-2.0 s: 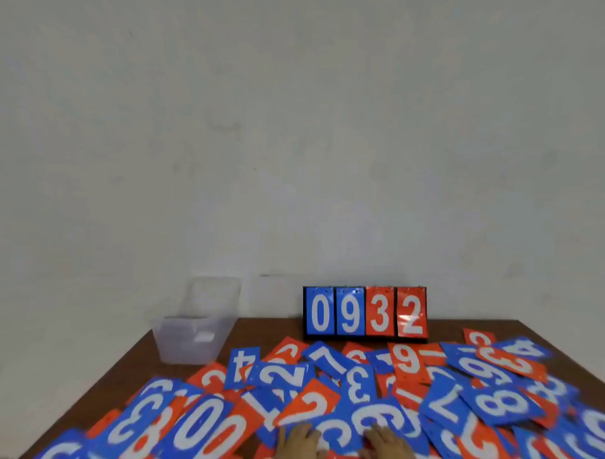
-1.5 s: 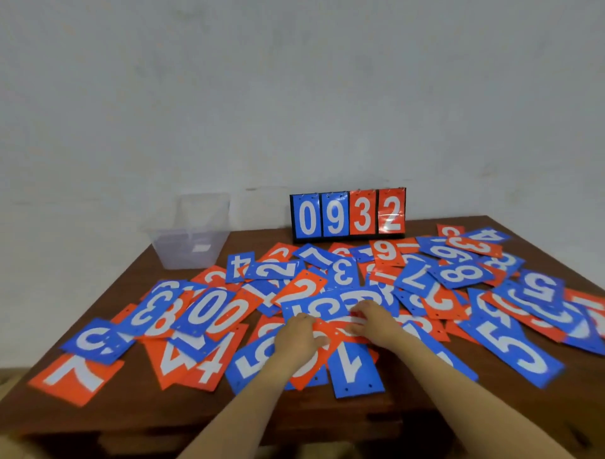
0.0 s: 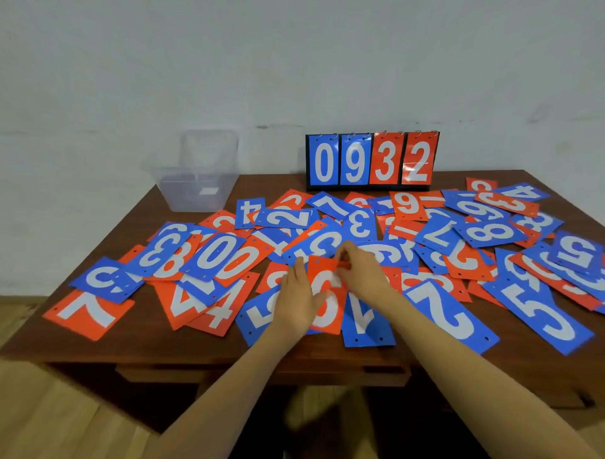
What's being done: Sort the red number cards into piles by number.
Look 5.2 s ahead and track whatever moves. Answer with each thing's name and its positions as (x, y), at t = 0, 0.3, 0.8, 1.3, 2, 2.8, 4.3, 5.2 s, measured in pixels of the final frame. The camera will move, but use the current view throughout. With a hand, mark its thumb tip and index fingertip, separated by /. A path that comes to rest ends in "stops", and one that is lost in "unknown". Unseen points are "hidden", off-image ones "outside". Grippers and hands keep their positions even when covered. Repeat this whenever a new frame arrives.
stack of red number cards: (324, 295) (339, 263) (323, 267) (322, 269) (356, 236) (354, 224) (356, 221) (333, 224)
red 0 card: (389, 280) (389, 280) (370, 277) (374, 272) (387, 255) (360, 201) hidden hidden
red 5 card: hidden hidden hidden hidden hidden hidden (381, 243) (334, 226)
left hand: (330, 287)/(300, 254) (337, 258)/(324, 244) (315, 259)/(299, 239) (318, 272)/(311, 249) (346, 238)/(352, 224) (341, 213)/(346, 205) (347, 227)/(361, 211) (318, 219)/(325, 205)
right hand: (340, 265)/(337, 260) (358, 232)/(357, 226) (374, 292)/(384, 256) (380, 285)/(394, 253) (377, 229)/(381, 214) (386, 212)/(404, 203) (385, 206)/(377, 190) (362, 207)/(369, 201)

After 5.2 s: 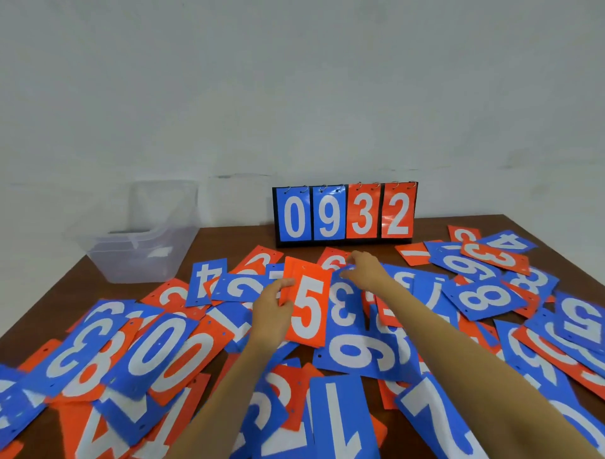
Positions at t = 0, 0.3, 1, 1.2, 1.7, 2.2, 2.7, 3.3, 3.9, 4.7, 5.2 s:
stack of red number cards: (305, 302) (302, 290) (294, 285) (291, 294) (325, 384) (307, 353) (311, 335) (275, 312) (282, 313) (278, 310) (278, 306)
red 5 card: (307, 305) (304, 292) (296, 287) (292, 297) (319, 432) (311, 406) hidden hidden hidden hidden hidden
red 6 card: (334, 259) (331, 257) (340, 229) (353, 263) (333, 346) (309, 338) (310, 342) (276, 316) (284, 317) (280, 314) (281, 311)
red 0 card: hidden hidden hidden hidden hidden hidden hidden (313, 283) (313, 283) (314, 280) (324, 232)
left hand: (287, 297)/(295, 278) (287, 283)/(292, 268) (275, 282)/(283, 262) (268, 289)/(277, 267) (307, 329)/(311, 317) (289, 337)/(281, 315) (293, 330)/(293, 310) (260, 305)/(257, 296) (267, 309)/(267, 298) (263, 305)/(264, 295) (263, 300)/(260, 283)
right hand: (340, 272)/(348, 262) (329, 267)/(343, 248) (357, 219)/(349, 211) (363, 241)/(359, 225) (345, 302)/(352, 286) (331, 323)/(341, 306) (338, 293)/(340, 286) (312, 296)/(318, 268) (320, 278)/(323, 263) (314, 294)/(327, 271) (345, 217)/(337, 213)

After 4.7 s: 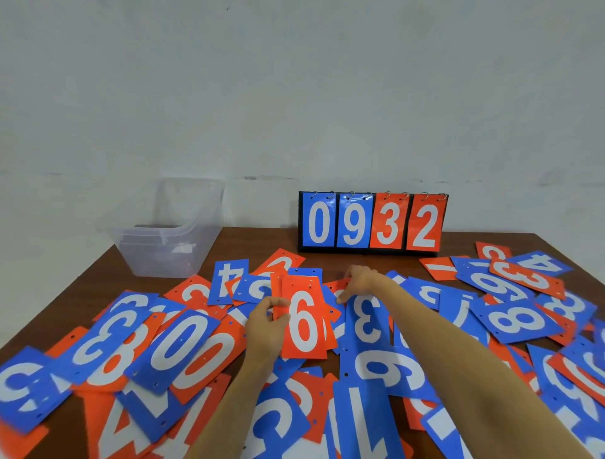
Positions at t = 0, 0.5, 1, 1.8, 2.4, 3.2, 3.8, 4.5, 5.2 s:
stack of red number cards: (302, 316) (304, 311) (305, 322) (374, 322) (382, 315) (384, 317) (398, 314) (405, 313) (396, 308)
red 0 card: (337, 288) (354, 240) (352, 325) (381, 329) (388, 319) (391, 322) (405, 321) (412, 320) (401, 318)
red 2 card: hidden hidden hidden hidden (331, 314) (322, 313) (333, 292) (348, 262) (357, 324)
blue 5 card: hidden hidden hidden hidden (292, 342) (287, 339) (314, 316) (316, 302) (316, 302)
left hand: (287, 309)/(289, 300) (288, 304)/(286, 287) (291, 311)/(294, 294) (321, 327)/(318, 310) (330, 337)/(335, 306) (303, 336)/(323, 309) (337, 292)/(336, 285) (346, 257)/(344, 257) (360, 267)/(368, 266)
right hand: (336, 302)/(349, 280) (376, 226)/(367, 222) (379, 272)/(375, 267) (383, 311)/(392, 294) (391, 303)/(404, 290) (394, 304)/(405, 292) (408, 303)/(416, 291) (414, 302)/(422, 289) (401, 290)/(400, 272)

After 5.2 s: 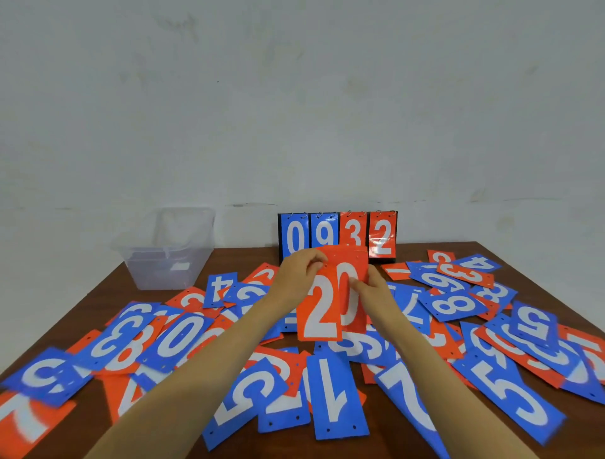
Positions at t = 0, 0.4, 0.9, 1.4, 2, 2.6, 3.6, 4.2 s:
stack of red number cards: (348, 289) (315, 318) (323, 324) (338, 322) (336, 323) (324, 313) (345, 329) (350, 326)
red 2 card: (319, 301) (315, 323) (322, 328) (337, 326) (336, 328) (323, 316) hidden hidden
red 6 card: (279, 366) (279, 366) (278, 368) (278, 355) (253, 314) (286, 309) (341, 335) (346, 333)
red 6 card: hidden hidden hidden hidden hidden hidden (300, 380) (295, 356)
blue 5 card: (243, 399) (243, 399) (240, 402) (248, 384) (270, 372) (270, 372) (242, 371) (241, 380)
blue 7 card: (284, 408) (284, 408) (284, 408) (284, 408) (284, 408) (284, 408) (258, 411) (257, 412)
left hand: (318, 258)/(325, 259) (301, 278)/(304, 263) (273, 373)/(281, 338) (272, 342)/(274, 329) (248, 303)/(244, 306) (273, 293)/(271, 289) (284, 384)/(278, 347) (290, 330)/(285, 320)
right hand: (349, 274)/(350, 263) (318, 303)/(324, 290) (330, 309)/(340, 298) (345, 308)/(357, 297) (344, 311)/(352, 299) (331, 300)/(335, 290) (355, 326)/(374, 302) (358, 322)/(375, 299)

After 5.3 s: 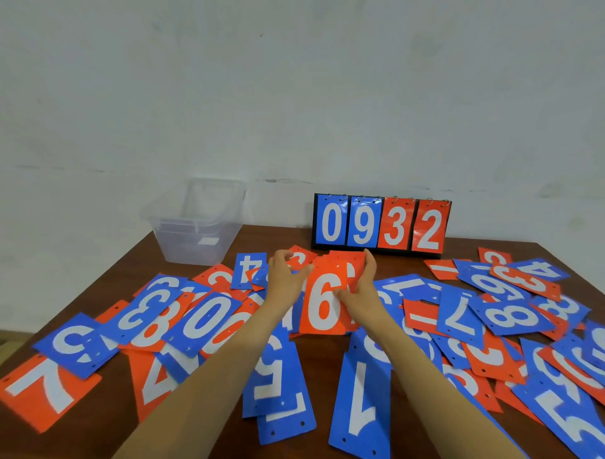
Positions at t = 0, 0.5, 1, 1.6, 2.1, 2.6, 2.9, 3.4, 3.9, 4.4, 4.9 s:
stack of red number cards: (336, 292) (333, 265) (339, 269) (379, 287) (385, 318) (375, 298) (351, 298) (362, 302) (358, 299) (352, 301) (351, 301)
red 6 card: (324, 299) (330, 271) (337, 273) (376, 291) (383, 323) (374, 304) hidden hidden hidden hidden hidden
red 0 card: (300, 257) (299, 256) (298, 246) (327, 255) (302, 292) (336, 294) (337, 301) (359, 306) (355, 302) (349, 304) (348, 304)
red 8 card: hidden hidden hidden (318, 308) (330, 351) stops
left hand: (313, 263)/(295, 253) (300, 267)/(278, 246) (294, 242)/(285, 240) (327, 265)/(317, 253) (295, 269)/(299, 274) (325, 256)/(325, 257) (330, 266)/(322, 260) (310, 310)/(314, 301) (294, 307)/(293, 300) (294, 314)/(296, 300) (304, 310)/(291, 293)
right hand: (335, 286)/(365, 251) (337, 257)/(360, 232) (346, 260)/(365, 238) (390, 278)/(418, 252) (400, 310)/(427, 281) (380, 286)/(403, 258) (351, 287)/(377, 257) (372, 296)/(399, 268) (365, 291)/(391, 265) (361, 293)/(385, 269) (360, 293)/(383, 268)

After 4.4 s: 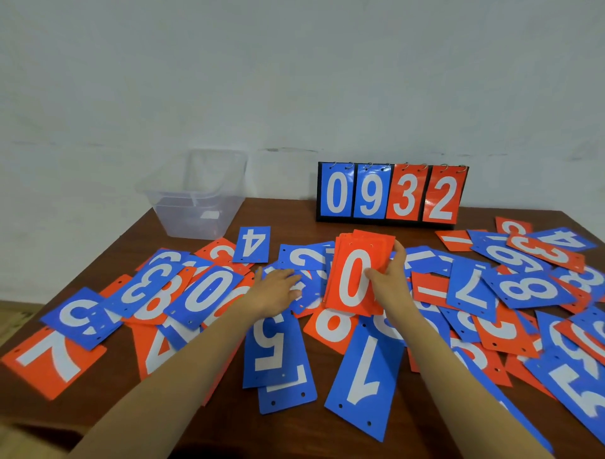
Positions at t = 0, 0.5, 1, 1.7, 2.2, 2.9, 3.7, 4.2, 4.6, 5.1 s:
stack of red number cards: (356, 274) (355, 274) (357, 272) (356, 274) (366, 274) (371, 285) (398, 300) (353, 297) (338, 293) (351, 290)
red 8 card: (333, 325) (333, 325) (333, 325) (333, 325) (333, 325) (333, 325) (324, 305) (347, 310) (332, 304) (347, 297)
red 8 card: hidden (304, 294) (300, 284) (300, 284) (297, 244) (366, 290) (392, 304) hidden hidden hidden
blue 5 card: (269, 346) (269, 346) (269, 346) (269, 346) (269, 346) (269, 346) (269, 346) (269, 346) (269, 346) (322, 339)
blue 7 card: (286, 386) (286, 386) (286, 386) (286, 386) (286, 386) (286, 386) (286, 386) (286, 386) (284, 386) (322, 380)
left hand: (296, 288)/(299, 273) (306, 283)/(294, 266) (294, 257)/(291, 253) (301, 281)/(281, 264) (283, 211)/(280, 199) (345, 252)/(331, 245) (315, 295)/(308, 281) (336, 297)/(322, 288) (284, 310)/(274, 292) (328, 331)/(325, 306)
right hand: (366, 265)/(392, 240) (364, 265)/(390, 239) (367, 262)/(389, 237) (365, 265)/(388, 239) (379, 265)/(400, 236) (388, 273)/(410, 243) (419, 294)/(441, 265) (379, 282)/(394, 248) (349, 288)/(377, 254) (364, 285)/(390, 254)

